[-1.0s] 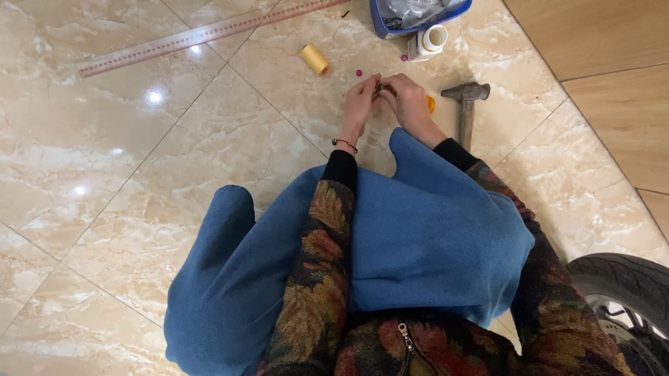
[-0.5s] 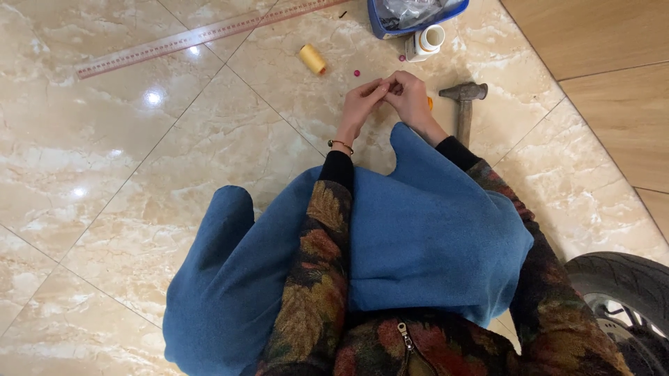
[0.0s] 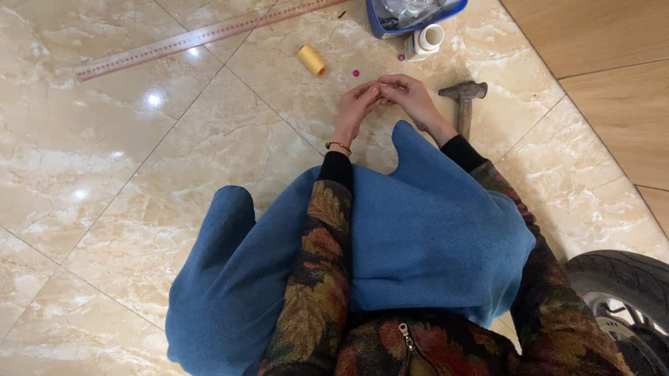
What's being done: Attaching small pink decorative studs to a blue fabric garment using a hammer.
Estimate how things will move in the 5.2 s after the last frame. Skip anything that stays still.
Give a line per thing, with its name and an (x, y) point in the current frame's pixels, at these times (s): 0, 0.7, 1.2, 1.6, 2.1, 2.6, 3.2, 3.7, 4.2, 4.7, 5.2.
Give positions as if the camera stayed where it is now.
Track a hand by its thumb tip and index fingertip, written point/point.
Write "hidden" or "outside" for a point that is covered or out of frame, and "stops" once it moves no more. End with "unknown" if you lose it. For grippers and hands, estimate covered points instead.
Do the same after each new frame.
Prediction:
white plastic bottle: (423, 43) (423, 43) (423, 43) (423, 43) (423, 43) (423, 43) (423, 43) (423, 43) (423, 43) (428, 64) (391, 74)
orange bottle cap: (426, 105) (426, 105) (418, 111) (455, 43) (435, 36) (434, 52) (446, 54) (446, 54) (446, 54) (443, 59) (411, 69)
left hand: (380, 85)/(378, 83) (375, 88)/(372, 77) (362, 87)/(359, 65) (353, 79)/(356, 76) (389, 67)/(401, 47) (398, 78)/(406, 68) (377, 61)/(383, 53) (328, 59)/(361, 54) (356, 68)/(371, 66) (369, 71)/(384, 80) (372, 55)/(388, 57)
right hand: (382, 90)/(380, 79) (437, 43)/(442, 29) (414, 124)/(412, 100) (448, 55)/(453, 22) (434, 49)/(428, 17) (429, 71)/(428, 37) (436, 68)/(440, 23) (397, 64)/(395, 61) (377, 90)/(376, 81) (435, 73)/(437, 47) (397, 79)/(404, 38)

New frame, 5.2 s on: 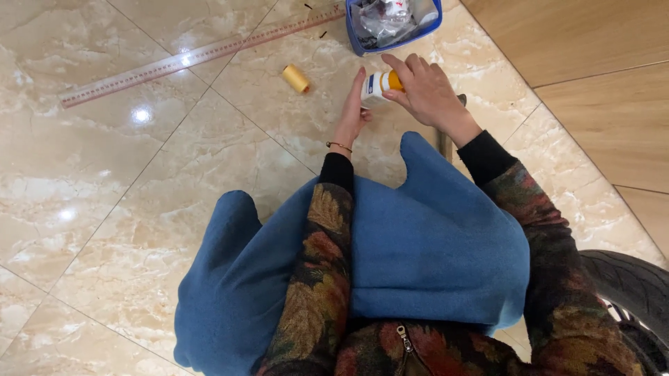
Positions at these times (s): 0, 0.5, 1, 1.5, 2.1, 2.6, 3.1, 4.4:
white plastic bottle: (375, 87) (374, 89) (373, 83) (369, 82) (374, 84) (379, 26) (374, 19) (374, 19)
orange bottle cap: (395, 81) (397, 87) (399, 77) (391, 80) (396, 86) (409, 30) (396, 28) (396, 28)
wooden-handled hammer: (445, 139) (445, 139) (445, 139) (445, 139) (445, 139) (445, 139) (445, 139) (405, 30)
left hand: (358, 72)/(375, 73) (360, 68)/(372, 90) (355, 65)/(370, 87) (351, 63)/(369, 80) (359, 64)/(372, 80) (324, 63)/(351, 76) (333, 90)/(345, 93) (320, 91)/(327, 93)
right hand: (383, 92)/(387, 54) (396, 104)/(387, 69) (391, 90)/(393, 64) (391, 101)/(390, 63) (390, 75)/(401, 78) (403, 29)/(408, 15) (417, 1)/outside (423, 5)/(404, 21)

